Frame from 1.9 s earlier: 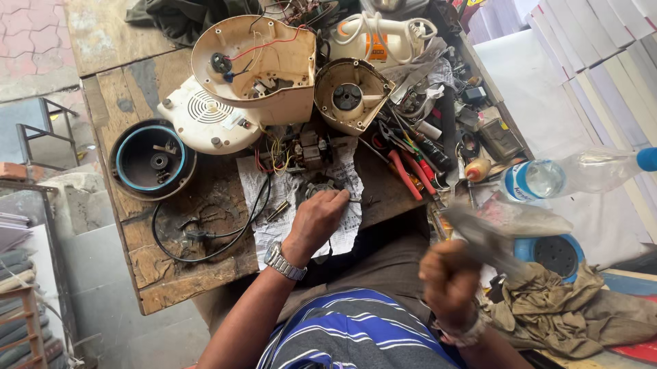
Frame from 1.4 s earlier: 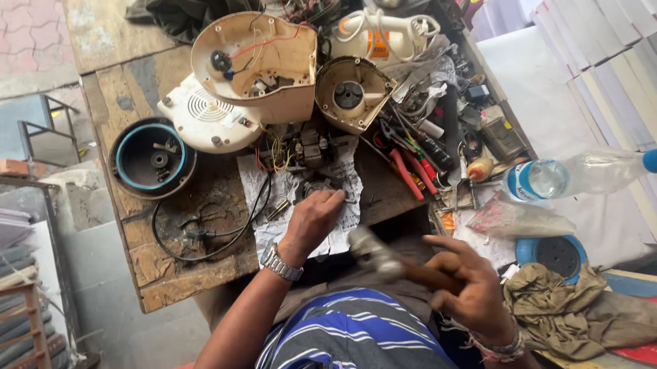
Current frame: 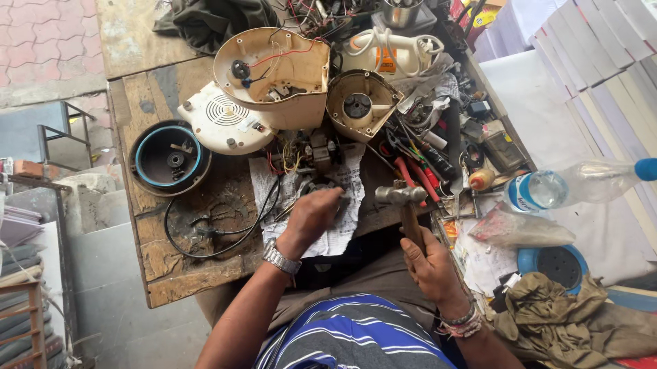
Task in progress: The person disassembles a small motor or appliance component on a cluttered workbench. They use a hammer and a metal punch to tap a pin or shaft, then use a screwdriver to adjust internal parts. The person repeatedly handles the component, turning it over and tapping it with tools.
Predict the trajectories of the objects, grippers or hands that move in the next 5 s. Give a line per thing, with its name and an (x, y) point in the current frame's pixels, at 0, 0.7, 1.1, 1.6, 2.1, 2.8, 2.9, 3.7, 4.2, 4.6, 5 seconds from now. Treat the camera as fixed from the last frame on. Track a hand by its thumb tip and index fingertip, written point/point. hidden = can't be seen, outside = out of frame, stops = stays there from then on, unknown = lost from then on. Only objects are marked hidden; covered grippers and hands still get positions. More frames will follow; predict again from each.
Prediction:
ball-peen hammer with wooden handle: (410, 220) (388, 244) (403, 238) (421, 238) (398, 214) (488, 234) (475, 227) (381, 210) (387, 216) (391, 220) (385, 216)
thin metal punch: (343, 195) (323, 178) (364, 203) (359, 201) (353, 193) (337, 188) (341, 194) stops
left hand: (340, 202)/(340, 189) (331, 184)/(329, 179) (346, 199)/(355, 195) (344, 199)/(349, 198) (346, 198)/(347, 191) (333, 195)/(337, 186) (340, 199)/(342, 193) (336, 202)/(341, 197) (336, 200)/(338, 197) (334, 200)/(339, 192) (336, 201)/(341, 192)
right hand: (405, 242)/(401, 231) (387, 266)/(382, 255) (400, 260)/(395, 248) (415, 251)/(406, 240) (402, 242)/(396, 230) (462, 263)/(457, 231) (458, 259)/(451, 230) (389, 231)/(389, 214) (392, 242)/(392, 226) (395, 249)/(396, 229) (392, 241)/(395, 223)

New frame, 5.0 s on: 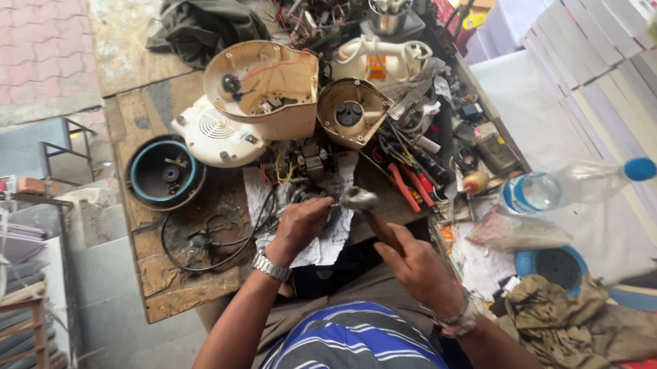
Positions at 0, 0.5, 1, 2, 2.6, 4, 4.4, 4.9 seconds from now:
ball-peen hammer with wooden handle: (376, 220) (389, 234) (394, 225) (388, 206) stops
thin metal punch: (334, 205) (328, 205) (318, 199) (256, 205) stops
round metal motor end bracket: (307, 196) (307, 196) (307, 196) (307, 196) (304, 205) (280, 211) (283, 213) (326, 212)
left hand: (328, 208)/(332, 198) (325, 210)/(329, 202) (321, 209)/(322, 196) (262, 209)/(254, 202) (328, 225)/(307, 188) (256, 216)/(287, 205) (256, 217)/(293, 206) (327, 231)/(310, 195)
right hand: (384, 245)/(387, 228) (382, 255)/(385, 234) (394, 252)/(396, 230) (374, 253)/(376, 229) (366, 256)/(364, 249) (338, 227)/(336, 213) (338, 242)/(335, 229) (347, 241)/(346, 228)

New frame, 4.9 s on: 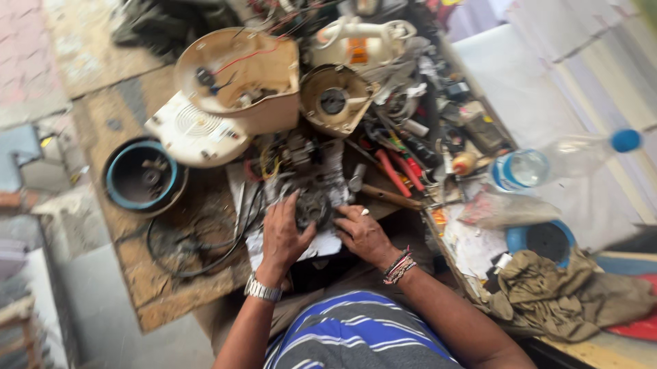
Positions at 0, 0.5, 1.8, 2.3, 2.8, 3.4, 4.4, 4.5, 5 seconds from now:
round metal motor end bracket: (312, 209) (307, 210) (309, 210) (311, 209) (309, 211) (306, 210) (305, 205) (304, 204) (298, 204)
red, yellow and green screwdriver: (409, 160) (409, 160) (439, 173) (451, 170) (425, 194) (433, 184) (424, 206) (407, 210) (359, 219)
left hand: (316, 226)/(295, 192) (314, 224)/(299, 188) (313, 234)/(295, 206) (310, 235)/(292, 208) (313, 233)/(296, 206) (314, 235)/(295, 207) (317, 226)/(292, 196) (316, 224)/(290, 194) (313, 224)/(282, 192)
right hand: (337, 234)/(335, 221) (409, 182)/(415, 165) (463, 182)/(475, 179) (459, 176)/(473, 172) (434, 207)/(447, 201) (443, 191)/(455, 187) (444, 215)/(463, 204) (430, 221)/(455, 204) (377, 229)/(393, 217)

